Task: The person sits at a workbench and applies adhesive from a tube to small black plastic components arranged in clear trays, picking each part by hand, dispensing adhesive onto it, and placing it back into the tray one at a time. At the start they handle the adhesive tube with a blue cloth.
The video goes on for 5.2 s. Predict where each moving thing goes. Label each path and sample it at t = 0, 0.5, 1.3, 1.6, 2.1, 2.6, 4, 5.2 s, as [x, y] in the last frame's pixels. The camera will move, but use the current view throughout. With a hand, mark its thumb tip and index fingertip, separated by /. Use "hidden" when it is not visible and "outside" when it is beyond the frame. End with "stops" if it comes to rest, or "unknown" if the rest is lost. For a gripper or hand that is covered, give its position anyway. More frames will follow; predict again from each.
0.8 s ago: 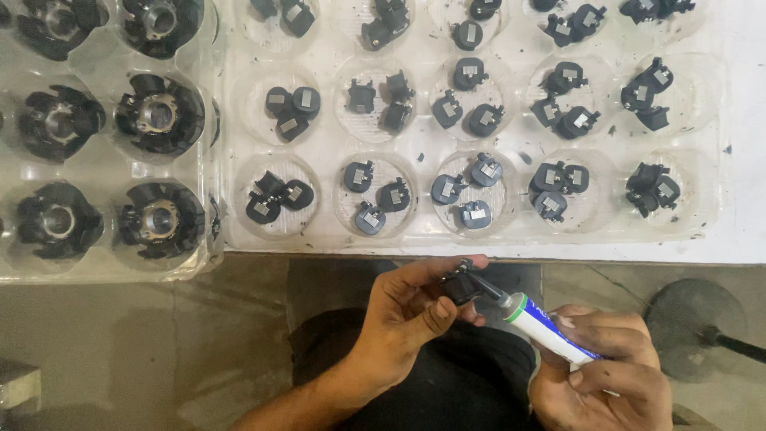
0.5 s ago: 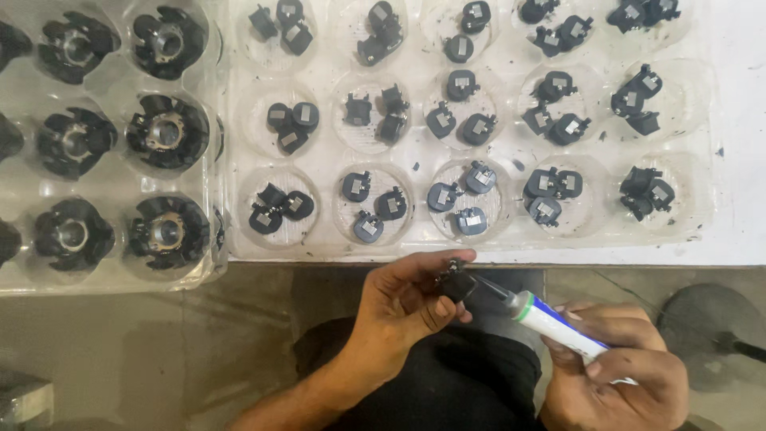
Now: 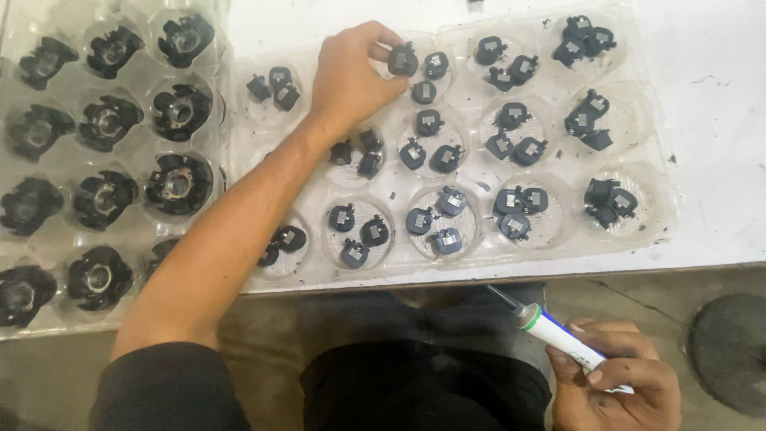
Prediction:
white and blue adhesive tube: [565, 341] [568, 338] [572, 343] [569, 335] [535, 343] [527, 350] [522, 348] [523, 338]
small black plastic component: [424, 92] [424, 92] [435, 82] [429, 232] [427, 272] [427, 285] [432, 282] [442, 301]
left hand: [399, 83]/[399, 53] [388, 65]/[391, 59] [438, 101]/[422, 83] [433, 259]/[418, 200] [436, 298]/[431, 255] [439, 303]/[430, 262] [447, 309]/[436, 261] [431, 312]/[452, 286]
right hand: [553, 342]/[602, 368] [561, 339]/[609, 365] [565, 343]/[603, 376] [564, 336]/[601, 363] [531, 345]/[579, 362] [523, 352]/[564, 378] [522, 351]/[554, 376] [520, 334]/[552, 362]

